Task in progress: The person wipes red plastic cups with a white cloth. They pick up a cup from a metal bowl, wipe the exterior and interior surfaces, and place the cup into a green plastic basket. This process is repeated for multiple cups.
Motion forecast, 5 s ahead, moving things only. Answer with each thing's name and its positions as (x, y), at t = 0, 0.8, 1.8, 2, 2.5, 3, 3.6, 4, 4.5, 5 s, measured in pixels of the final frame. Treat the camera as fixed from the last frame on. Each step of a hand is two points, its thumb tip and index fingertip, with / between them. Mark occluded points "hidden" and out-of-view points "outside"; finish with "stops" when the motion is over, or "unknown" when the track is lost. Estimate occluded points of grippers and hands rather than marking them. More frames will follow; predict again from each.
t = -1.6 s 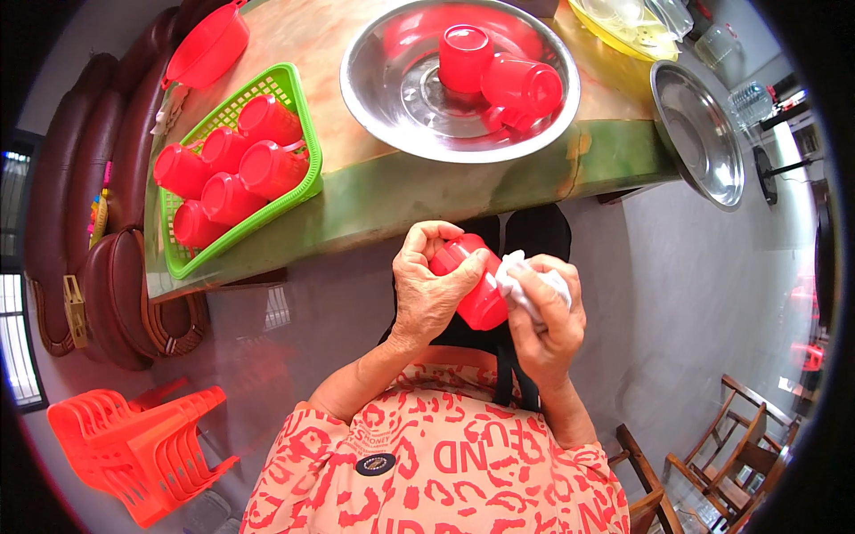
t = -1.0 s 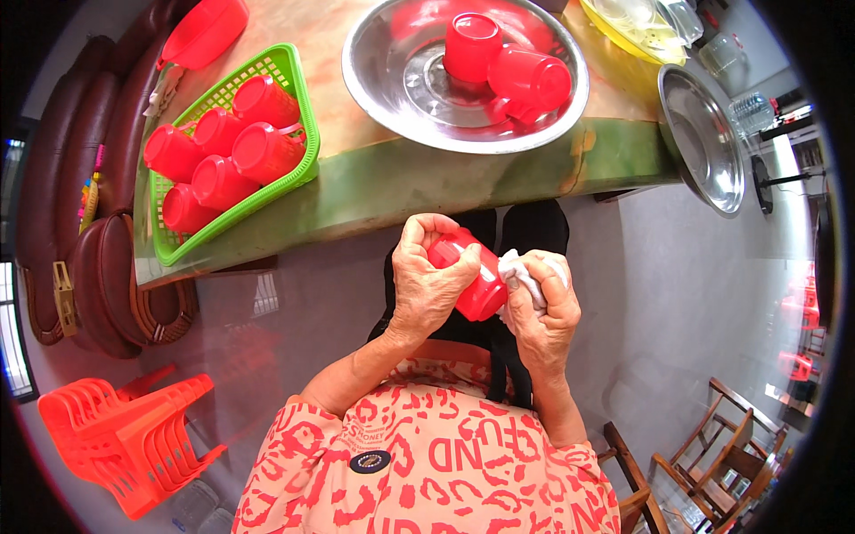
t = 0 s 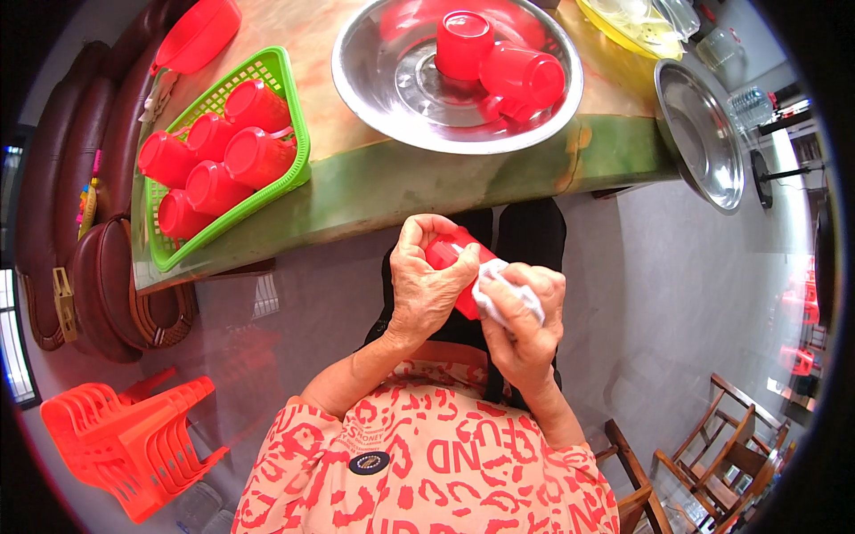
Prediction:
red plastic cup: (462, 271) (471, 273) (482, 257) (493, 283) (492, 271) (502, 305) (442, 256) (444, 265) stops
white cloth: (506, 294) (526, 297) (519, 281) (533, 268) (529, 271) (533, 260) (494, 325) (500, 284) (508, 299) (492, 334)
left hand: (472, 246)/(452, 227) (474, 265)/(458, 229) (480, 314)/(486, 288) (480, 323)/(483, 298) (490, 310)/(489, 286) (488, 343)/(481, 319) (410, 264)/(420, 236) (399, 253)/(430, 222) (414, 256)/(437, 230) (402, 262)/(419, 234)
right hand: (483, 305)/(489, 282) (505, 310)/(513, 285) (493, 295)/(505, 266) (514, 281)/(524, 253) (524, 294)/(527, 256) (551, 265)/(517, 245) (508, 282)/(482, 282) (501, 288)/(495, 251) (489, 318)/(502, 298) (485, 323)/(487, 307)

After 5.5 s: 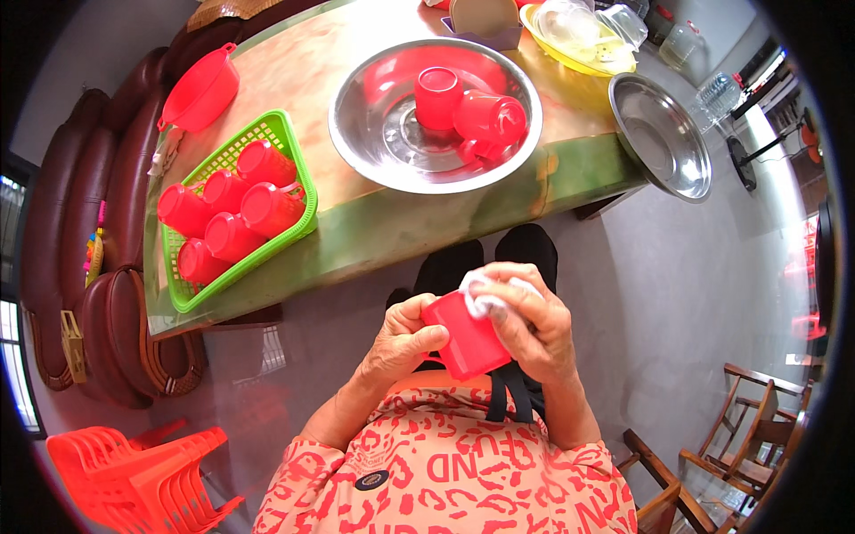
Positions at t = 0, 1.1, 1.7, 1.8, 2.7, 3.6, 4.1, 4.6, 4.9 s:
red plastic cup: (466, 332) (464, 285) (467, 286) (472, 288) (478, 306) (476, 279) (439, 275) (442, 295) (445, 300)
white cloth: (489, 292) (497, 305) (492, 305) (486, 309) (515, 330) (497, 342) (466, 326) (485, 296) (495, 294)
left hand: (439, 330)/(445, 318) (429, 281)/(446, 262) (453, 296)/(463, 293) (458, 303)/(467, 296) (442, 306)/(454, 295) (445, 296)/(457, 272) (396, 285)/(442, 258) (391, 289)/(457, 265) (399, 293)/(464, 269)
right hand: (490, 312)/(479, 288) (484, 322)/(488, 297) (495, 321)/(489, 299) (480, 326)/(476, 304) (520, 283)/(494, 281) (508, 299)/(493, 289) (477, 335)/(468, 315) (480, 316)/(481, 287) (490, 319)/(488, 289)

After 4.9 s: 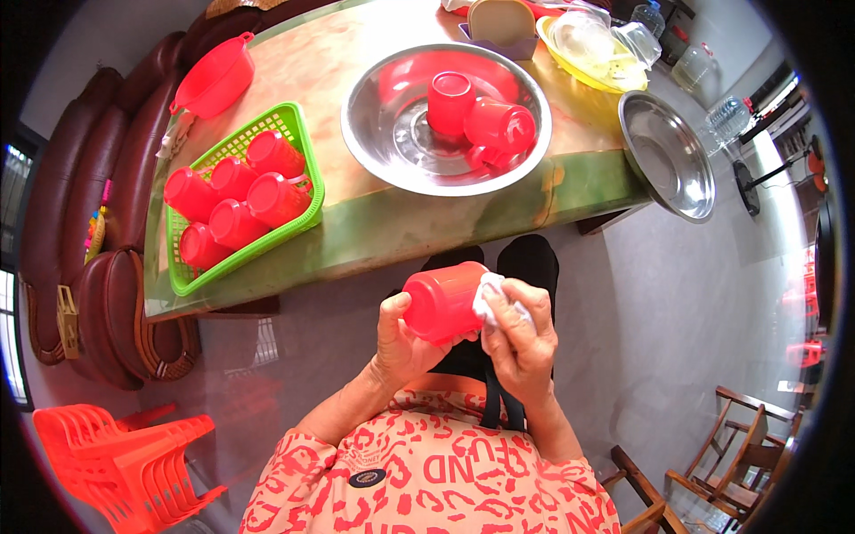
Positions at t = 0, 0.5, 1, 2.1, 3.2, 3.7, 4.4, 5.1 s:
red plastic cup: (445, 302) (454, 330) (459, 325) (470, 338) (484, 328) (463, 308) (459, 294) (442, 271)
white cloth: (494, 299) (503, 295) (487, 326) (494, 308) (520, 283) (491, 321) (501, 312) (473, 314)
left hand: (400, 291)/(465, 273) (428, 343)/(462, 282) (460, 359)/(458, 279) (478, 365)/(475, 293) (487, 379)/(478, 282) (477, 354)/(451, 275) (459, 317)/(438, 267) (386, 275)/(460, 255)
right hand: (487, 324)/(488, 293) (497, 314)/(492, 286) (485, 342)/(476, 319) (488, 329)/(481, 303) (521, 286)/(511, 272) (485, 346)/(482, 305) (498, 331)/(500, 303) (464, 329)/(470, 301)

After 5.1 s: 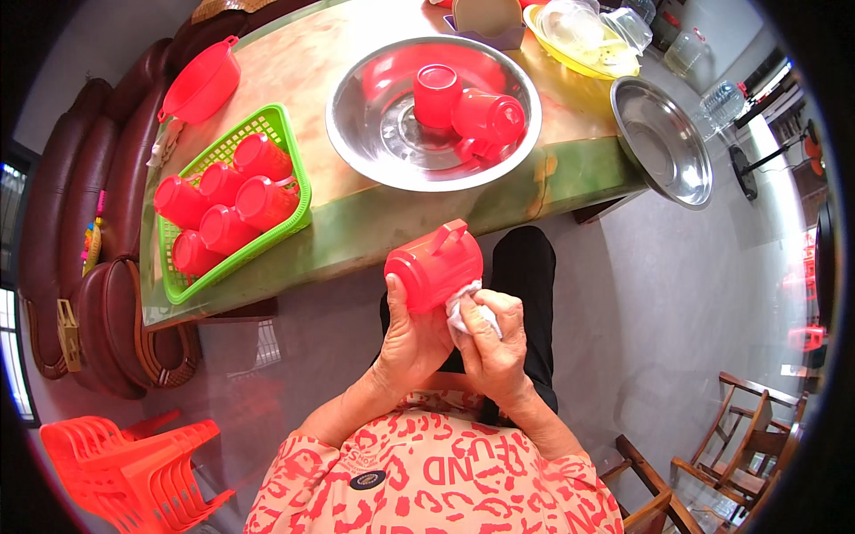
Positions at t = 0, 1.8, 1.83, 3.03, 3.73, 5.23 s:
red plastic cup: (434, 268) (428, 303) (420, 302) (176, 247) stops
white cloth: (468, 311) (479, 349) (472, 349) (398, 324) (410, 326) (534, 276)
red plastic cup: (489, 119) (489, 119) (489, 119) (489, 119) (489, 119) (408, 197)
left hand: (377, 274)/(452, 251) (449, 357)/(397, 257) (442, 354)/(386, 260) (195, 242)/(159, 241) (198, 241)/(148, 239) (374, 216)/(389, 165)
right hand: (459, 325)/(463, 297) (477, 310)/(476, 292) (469, 310)/(468, 293) (396, 318)/(388, 297) (408, 325)/(407, 302) (536, 264)/(542, 247)

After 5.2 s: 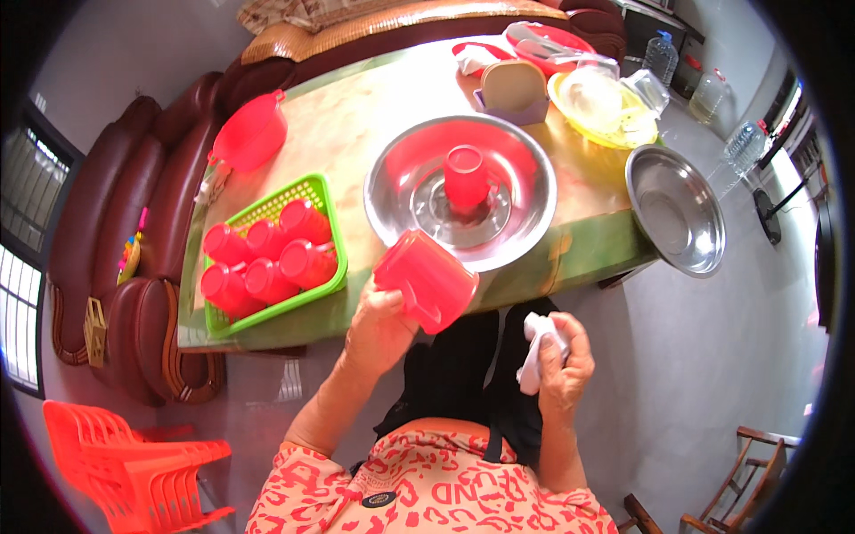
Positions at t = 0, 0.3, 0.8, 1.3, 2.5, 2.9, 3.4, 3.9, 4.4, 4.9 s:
white cloth: (538, 348) (479, 365) (479, 344) (459, 406) hidden (472, 403) (476, 404) (466, 411) (469, 377) (479, 385)
red plastic cup: (427, 279) (430, 338) (440, 359) (443, 370) (444, 378) (447, 369) (444, 374) (436, 367) (440, 368) (445, 376)
left hand: (399, 293)/(415, 247) (392, 324)/(437, 311) (416, 338)/(452, 333) (410, 337)/(443, 341) (418, 349)/(444, 352) (420, 349)/(444, 343) (418, 354)/(442, 344) (405, 344)/(431, 337) (415, 342)/(445, 342) (424, 347)/(450, 353)
right hand: (541, 338)/(548, 322) (475, 369)/(490, 345) (463, 371)/(469, 349) (469, 404)/(461, 384) (460, 405)/(465, 400) (474, 384)/(462, 375) (473, 391)/(466, 379) (465, 419)/(464, 393) (468, 393)/(471, 367) (473, 396)/(468, 381)

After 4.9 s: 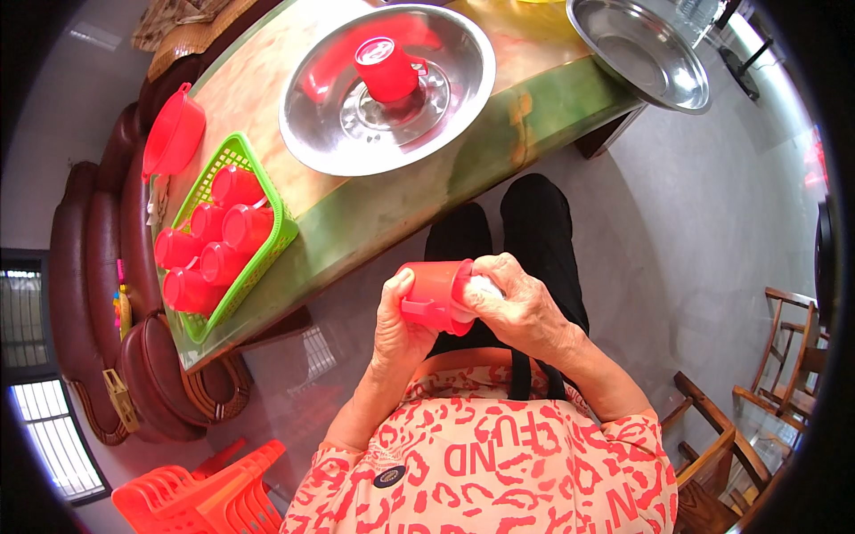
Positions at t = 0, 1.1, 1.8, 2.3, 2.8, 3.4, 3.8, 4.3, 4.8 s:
white cloth: (477, 294) hidden (470, 308) (481, 298) (465, 337) (466, 328) (485, 297) (482, 280) hidden
red plastic cup: (436, 295) (438, 296) (427, 291) (427, 294) (440, 297) (431, 289) (430, 293) (441, 293) (452, 301)
left hand: (398, 269)/(433, 266) (402, 278)/(428, 263) (389, 282)/(416, 256) (399, 286)/(418, 257) (419, 297)/(420, 252) (419, 296)/(406, 251) (431, 311)/(407, 257) (431, 285)/(423, 248) (445, 291)/(437, 256)
right hand: (475, 309)/(462, 294) (464, 315)/(458, 304) (462, 323)/(449, 295) (471, 299)/(454, 281) (456, 349)/(450, 315) (458, 342)/(454, 309) (461, 319)/(457, 285) (478, 321)/(472, 303) (487, 342)/(477, 334)

